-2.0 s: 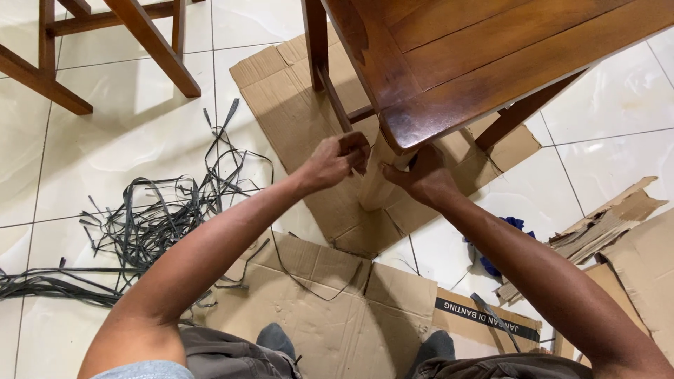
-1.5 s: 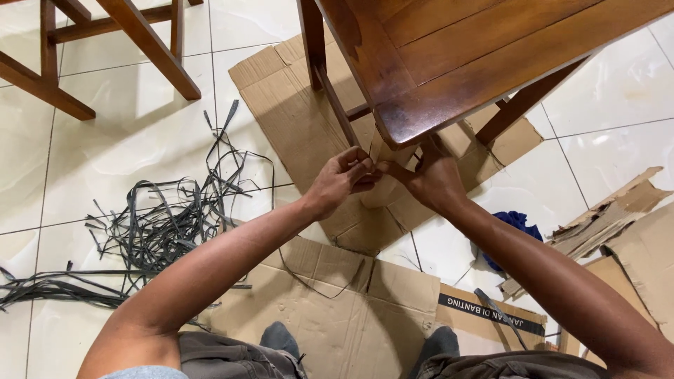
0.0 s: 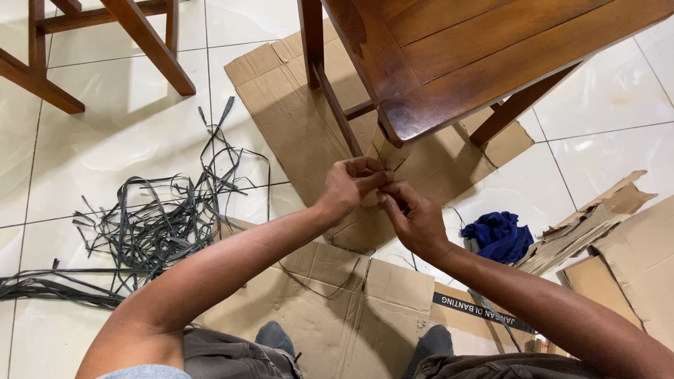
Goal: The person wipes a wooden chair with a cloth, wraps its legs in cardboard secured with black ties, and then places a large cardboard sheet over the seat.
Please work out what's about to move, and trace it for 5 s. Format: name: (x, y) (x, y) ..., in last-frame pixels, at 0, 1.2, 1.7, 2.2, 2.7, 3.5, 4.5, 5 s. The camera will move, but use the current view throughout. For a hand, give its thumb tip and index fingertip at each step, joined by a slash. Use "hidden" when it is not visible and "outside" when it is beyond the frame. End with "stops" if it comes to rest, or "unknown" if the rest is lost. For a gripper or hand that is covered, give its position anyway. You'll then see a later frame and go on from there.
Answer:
black plastic tie: (383, 181) (385, 173) (392, 170) (392, 170) (387, 168) (390, 168) (386, 167) (388, 163)
left hand: (394, 174)/(391, 175) (387, 181)/(386, 171) (388, 174)/(387, 170) (386, 175)/(386, 174) (391, 169)/(387, 168) (382, 169)/(384, 163) (385, 172)/(380, 170) (374, 159)/(375, 160)
right hand: (385, 196)/(381, 195) (386, 166)/(384, 174) (397, 183)/(391, 183) (398, 180)/(401, 187) (390, 175)/(392, 170) (395, 171)/(400, 168) (390, 172)/(389, 177) (399, 174)/(401, 171)

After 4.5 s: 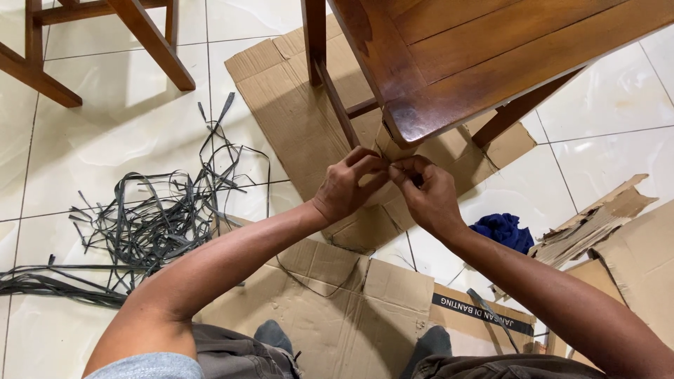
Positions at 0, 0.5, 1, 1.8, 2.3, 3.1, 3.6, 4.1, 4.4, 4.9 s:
left hand: (387, 170)/(382, 168) (376, 156)/(378, 157) (379, 170)/(374, 171) (382, 167)/(385, 163) (382, 174)/(380, 174) (374, 162)/(379, 155) (380, 162)/(382, 164) stops
right hand: (392, 170)/(391, 174) (402, 172)/(403, 169) (405, 165)/(405, 167) (404, 164)/(408, 164) (392, 171)/(388, 168) (395, 168)/(390, 166) (399, 170)/(393, 167) (394, 166)/(398, 167) (396, 168)/(395, 166) (393, 172)/(390, 168)

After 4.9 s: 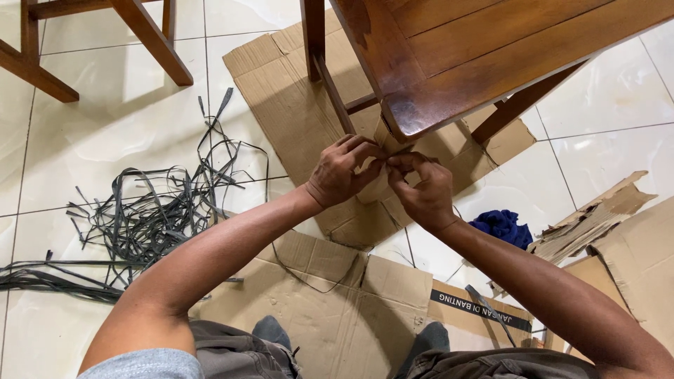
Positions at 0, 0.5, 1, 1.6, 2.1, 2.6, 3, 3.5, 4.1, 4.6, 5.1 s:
left hand: (378, 156)/(380, 157) (379, 161)/(383, 159) (379, 157)/(381, 157) (383, 157)/(382, 153) (380, 149)/(380, 150) (379, 165)/(370, 134) (379, 171)/(372, 138) (380, 171)/(375, 135) (351, 172)/(355, 169) (300, 176)/(298, 177) (267, 211)/(266, 211)
right hand: (393, 168)/(389, 164) (391, 169)/(387, 165) (399, 167)/(401, 166) (395, 172)/(400, 169) (397, 177)/(399, 176) (399, 175)/(410, 159) (391, 175)/(404, 159) (393, 173)/(406, 156) (388, 201)/(392, 187) (371, 220)/(371, 217) (343, 221)/(344, 217)

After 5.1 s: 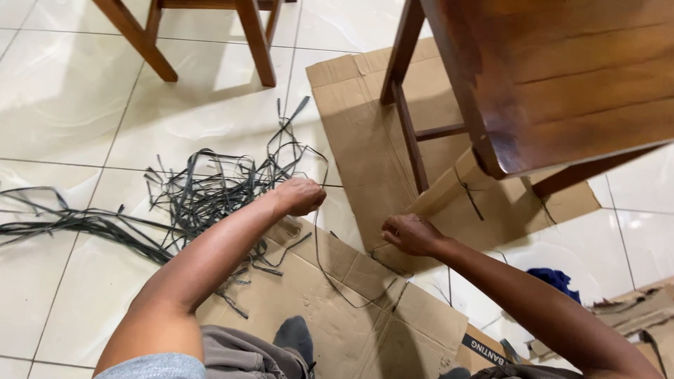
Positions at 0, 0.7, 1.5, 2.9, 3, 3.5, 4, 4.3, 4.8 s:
black plastic tie: hidden hidden hidden (406, 215) (410, 217) (429, 227) (429, 232) stops
left hand: (314, 208)/(313, 208) (281, 208)/(280, 205) (261, 196)/(264, 190) (398, 216)/(399, 210) (401, 221)/(408, 214) (424, 235)/(423, 229) (418, 229)/(415, 228) (424, 228)/(425, 229) (418, 227)/(420, 224)
right hand: (386, 235)/(386, 232) (376, 236)/(374, 234) (365, 239)/(365, 233) (410, 235)/(409, 203) (417, 238)/(416, 204) (434, 241)/(429, 222) (442, 248)/(438, 242) (436, 239)/(434, 238) (443, 241)/(438, 228)

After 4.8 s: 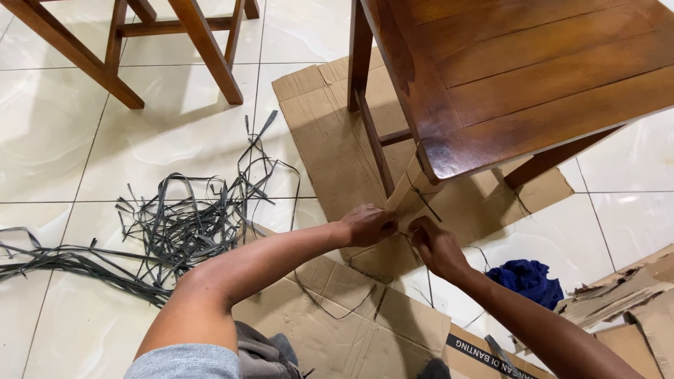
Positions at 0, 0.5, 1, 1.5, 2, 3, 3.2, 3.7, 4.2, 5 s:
black plastic tie: (405, 235) (412, 218) (406, 176) (430, 192) (376, 206) (396, 227) (396, 228) (396, 225) (395, 221) (397, 215)
left hand: (391, 230)/(393, 226) (371, 203)/(375, 200) (396, 173)/(414, 154) (377, 177)/(382, 172) (375, 205)/(377, 200) (394, 221)/(398, 217) (399, 224)/(401, 222) (396, 229)/(396, 225) (395, 236)/(397, 226) (392, 217)/(392, 215)
right hand: (417, 241)/(411, 228) (448, 216)/(451, 220) (441, 185)/(436, 191) (444, 188)/(444, 197) (434, 213)/(432, 212) (402, 240)/(398, 239) (394, 244)/(393, 241) (401, 231)/(399, 230) (391, 214)/(396, 218) (404, 225)/(396, 217)

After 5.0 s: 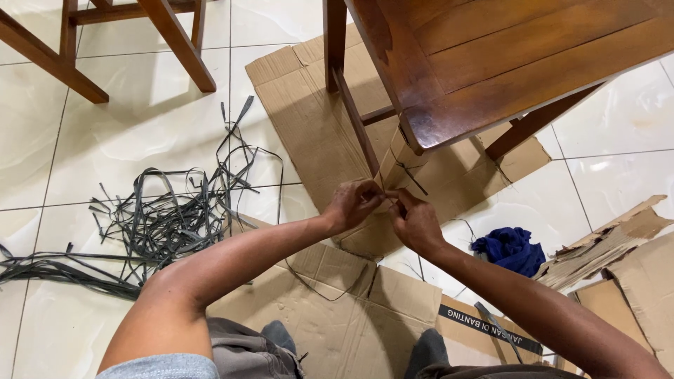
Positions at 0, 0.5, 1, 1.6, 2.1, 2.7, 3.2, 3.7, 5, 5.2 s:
left hand: (382, 199)/(382, 197) (381, 198)/(386, 191) (383, 199)/(386, 196) (382, 197)/(383, 199) (385, 211)/(385, 206) (375, 189)/(376, 188) (377, 185)/(383, 185) (373, 187)/(381, 186) (380, 197)/(388, 193) (386, 193)/(383, 194)
right hand: (395, 206)/(386, 199) (391, 202)/(387, 203) (393, 201)/(394, 200) (396, 203)/(392, 200) (394, 205)/(392, 206) (404, 207)/(401, 203) (410, 203)/(403, 198) (413, 204)/(406, 198) (395, 200)/(393, 197) (395, 203)/(392, 201)

